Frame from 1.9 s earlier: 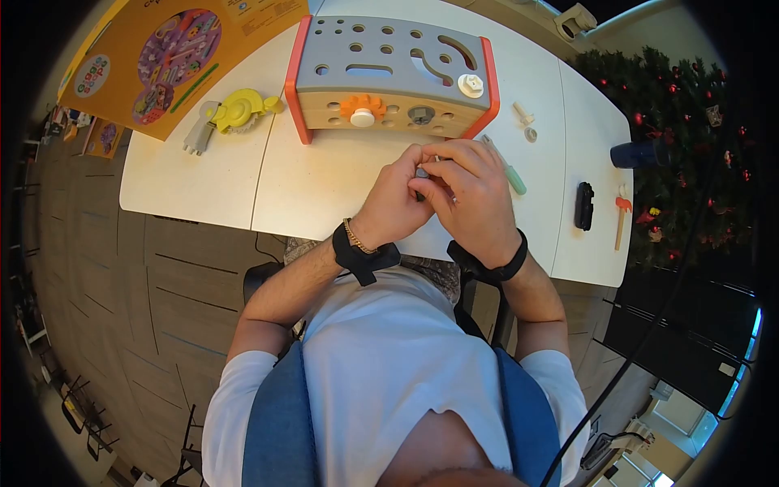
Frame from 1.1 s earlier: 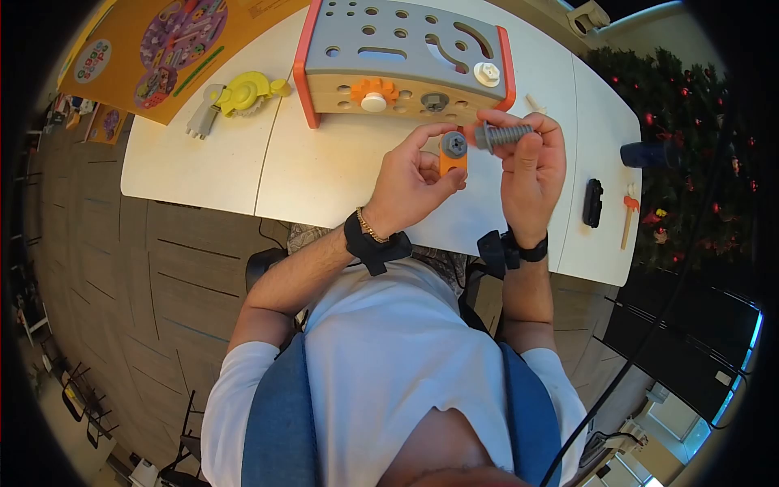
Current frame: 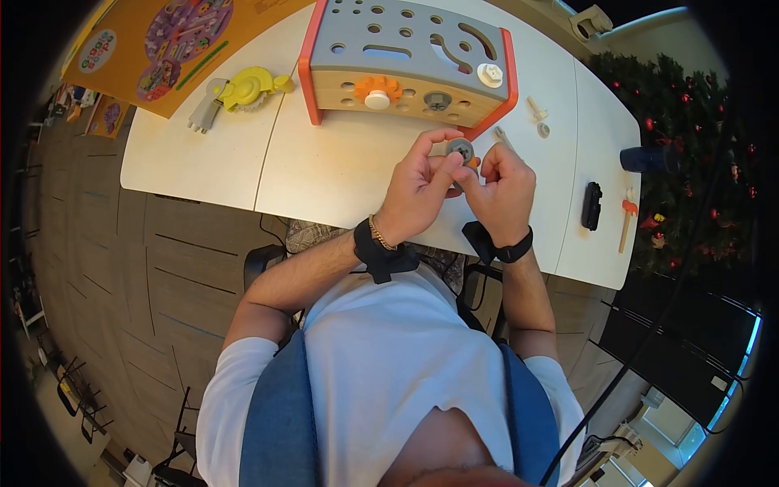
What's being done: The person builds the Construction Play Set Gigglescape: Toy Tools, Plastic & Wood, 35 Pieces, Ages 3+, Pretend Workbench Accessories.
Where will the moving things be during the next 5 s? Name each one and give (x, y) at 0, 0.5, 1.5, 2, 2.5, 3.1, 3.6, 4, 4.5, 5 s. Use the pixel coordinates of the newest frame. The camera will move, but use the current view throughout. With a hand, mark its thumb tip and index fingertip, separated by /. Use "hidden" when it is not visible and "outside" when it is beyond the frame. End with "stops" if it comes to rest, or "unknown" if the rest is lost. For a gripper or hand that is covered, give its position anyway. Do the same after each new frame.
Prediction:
orange connector plate: (472, 163) (483, 171) (408, 19) (410, 22) (411, 23) (414, 23) (404, 25) stops
gray toy screw: (460, 151) (498, 165) outside outside outside outside outside stops
gray toy screw: (459, 181) (482, 186) (409, 11) (413, 13) (414, 16) (420, 17) stops
green-handled toy screwdriver: (503, 138) (503, 138) (503, 138) (503, 138) (552, 147) outside outside outside outside outside
left hand: (455, 157)/(456, 134) (481, 203)/(488, 136) outside outside outside outside outside outside outside outside
right hand: (440, 166)/(486, 176) (471, 175)/(496, 164) outside/(418, 4) (514, 27)/(530, 35) (557, 166)/(561, 161) outside outside outside outside outside

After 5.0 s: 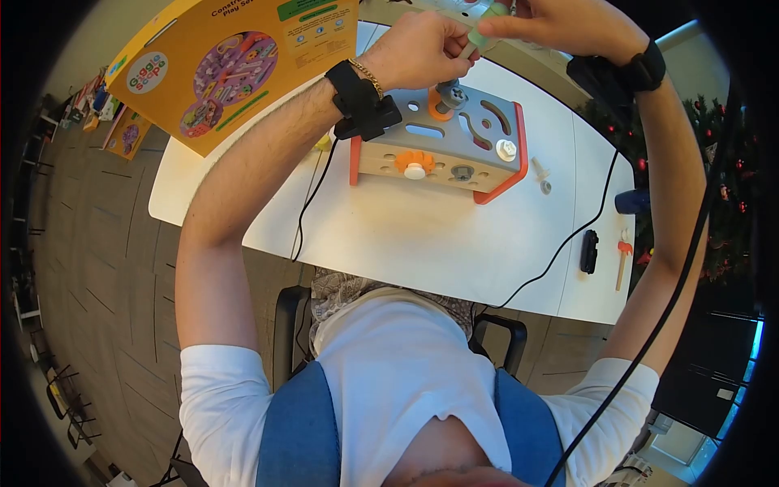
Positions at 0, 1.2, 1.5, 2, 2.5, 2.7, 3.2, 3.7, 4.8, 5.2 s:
green-handled toy screwdriver: (473, 41) (472, 44) (468, 43) (469, 47) (470, 46) (467, 46) (490, 45) (493, 48) (495, 58) (500, 65)
left hand: (470, 62)/(460, 63) (464, 64)/(466, 58) (462, 65)/(465, 58) (469, 66)/(465, 58) (466, 67)/(462, 59) (467, 69)/(459, 61) (444, 84)/(445, 72) (446, 96)/(448, 84) (482, 82)/(472, 84) (482, 84)/(479, 86)
right hand: (486, 25)/(495, 15) (469, 18)/(498, 17) (488, 17)/(498, 2) (487, 38)/(513, 29) (482, 38)/(492, 25) (481, 40)/(478, 30) (522, 30)/(502, 21) (517, 33)/(497, 26) (499, 47)/(516, 29) (491, 48)/(528, 42)

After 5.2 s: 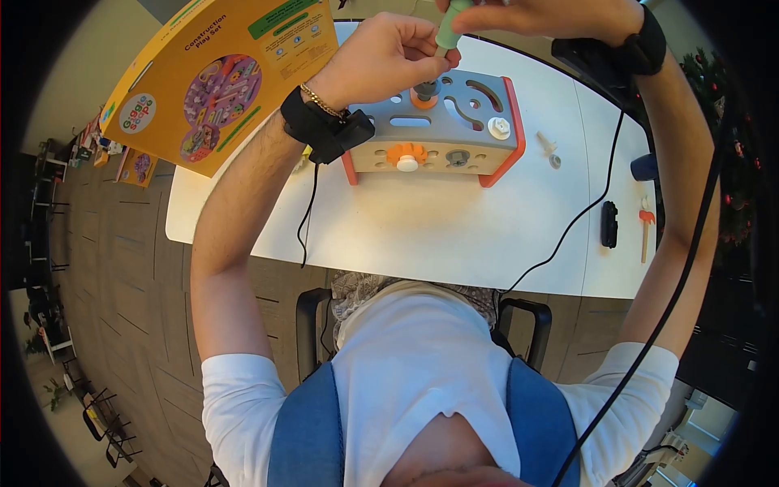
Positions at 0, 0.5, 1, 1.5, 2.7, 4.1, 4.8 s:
green-handled toy screwdriver: (446, 40) (444, 41) (448, 49) (445, 49) (457, 48) (555, 196) (562, 189)
left hand: (452, 64)/(451, 67) (444, 68)/(448, 68) (445, 74)/(450, 74) (436, 82)/(450, 68) (448, 76)/(445, 68) (382, 133)/(370, 67) (280, 174)/(263, 137)
right hand: (438, 24)/(482, 9) (474, 30)/(479, 3) (446, 25)/(473, 4) (436, 21)/(465, 14) (446, 44)/(470, 35) (561, 208)/(568, 201) (599, 209)/(607, 205)

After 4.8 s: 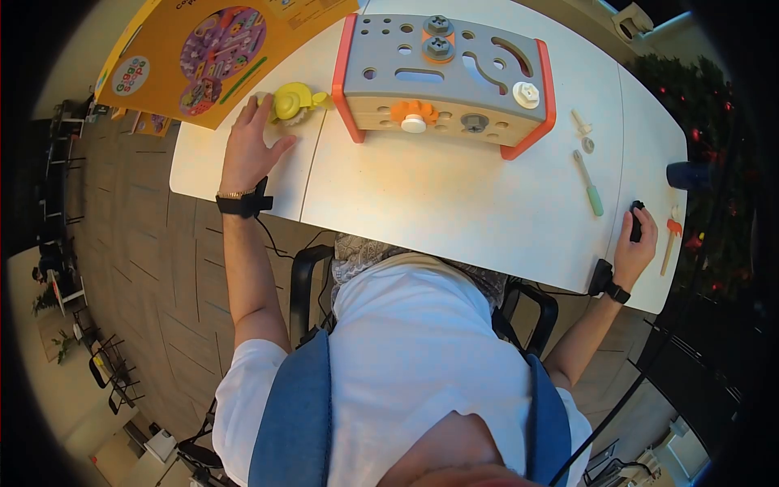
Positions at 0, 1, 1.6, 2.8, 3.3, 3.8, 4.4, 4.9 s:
toy workbench with red ends: (443, 80) (443, 80) (443, 80) (427, 67) (433, 64) (410, 57) (408, 66) (408, 66)
orange connector plate: (438, 45) (438, 45) (438, 45) hidden (435, 52) (427, 47) (419, 47) (419, 47)
gray toy screw: (438, 26) (438, 26) (438, 26) hidden (448, 40) (429, 28) (421, 28) (421, 28)
gray toy screw: (438, 46) (438, 46) (438, 46) hidden (421, 51) (427, 49) (420, 49) (420, 49)
yellow and gray toy circular saw: (290, 105) (306, 4) outside (364, 22) (522, 45) (510, 7) (504, 29) (504, 29)
orange toy gear: hidden hidden hidden (540, 110) (540, 110) (540, 110) (540, 110) (527, 138)
white toy bolt: (582, 124) (582, 124) (582, 124) (582, 124) (582, 124) (582, 124) (563, 120) (547, 117)
left hand: (282, 127)/(265, 89) (352, 31)/outside (355, 32)/outside (359, 70)/(326, 32) (296, 52)/(302, 37) (310, 80)/(316, 67) (451, 207)/(454, 197) (495, 161)/(494, 150)
right hand: (629, 209)/(638, 207) (404, 65)/outside outside (417, 192)/(454, 108) (500, 159)/(546, 101) (477, 120)/(499, 55) (573, 121)/(572, 109) (517, 143)/(529, 119)

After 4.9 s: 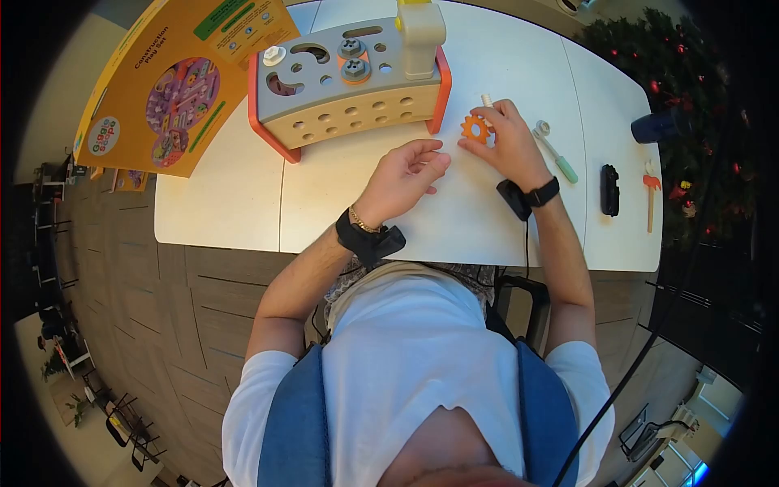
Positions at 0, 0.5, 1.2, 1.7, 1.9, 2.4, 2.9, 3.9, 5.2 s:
toy workbench with red ends: (349, 85) (349, 85) (349, 85) (348, 84) (346, 84) (355, 67) (361, 70) (394, 92) (408, 98)
orange connector plate: (354, 67) (354, 67) (354, 67) (355, 66) (354, 62) (354, 32) hidden hidden hidden
gray toy screw: (352, 49) (352, 49) (352, 49) (350, 49) (351, 45) (351, 18) hidden hidden hidden
gray toy screw: (355, 68) (355, 68) (355, 68) (356, 69) (355, 64) (353, 28) hidden hidden hidden
orange toy gear: (477, 129) (412, 140) (403, 180) (322, 133) (321, 115) (300, 108) (277, 100) (338, 120) (371, 135)
white toy bolt: (488, 103) (455, 152) (406, 178) (323, 137) (319, 122) (295, 112) (268, 102) (348, 108) (378, 134)
small gray toy nut: (543, 127) (543, 127) (543, 127) (543, 127) (543, 127) (543, 127) (543, 127) (572, 96) (406, 122)
left hand: (447, 157)/(446, 147) (411, 152)/(412, 134) (407, 192)/(405, 158) (331, 143)/(309, 119) (320, 131)/(284, 106) (336, 97)/(337, 35) (329, 106)/(271, 49) (374, 103)/(351, 69) (408, 131)/(376, 89)
right hand: (469, 136)/(476, 111) (456, 167)/(443, 123) (414, 188)/(410, 160) (389, 108)/(372, 106) (388, 110)/(372, 102) (390, 93)/(376, 83) (549, 106)/(542, 96) (576, 95)/(571, 83) (396, 115)/(405, 115)

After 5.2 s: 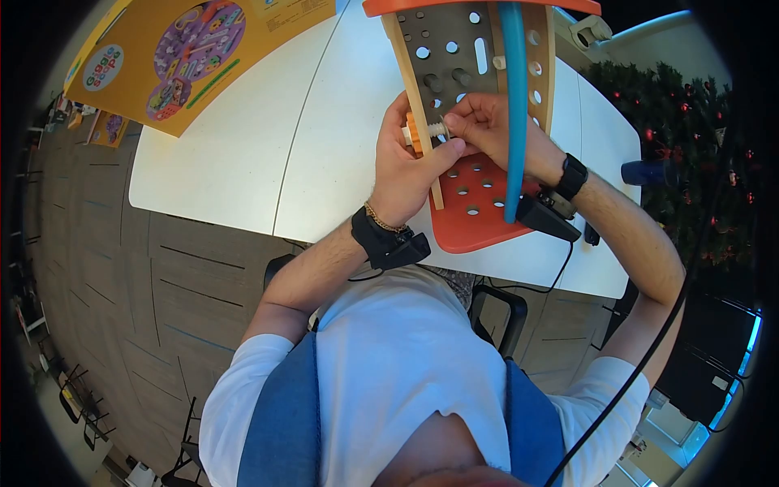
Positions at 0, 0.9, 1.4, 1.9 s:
toy workbench with red ends: (472, 110) (482, 112) (506, 109) (517, 90)
orange toy gear: (414, 133) (413, 142) (423, 142) (400, 78)
white toy bolt: (420, 133) (421, 138) (414, 142) (387, 80)
left hand: (457, 139)/(425, 87) (458, 158)/(436, 97) (477, 159)/(445, 96) (443, 119)/(410, 2)
right hand: (443, 119)/(445, 120) (450, 124)/(455, 165) (443, 130)/(432, 138) (639, 128)/(568, 88)

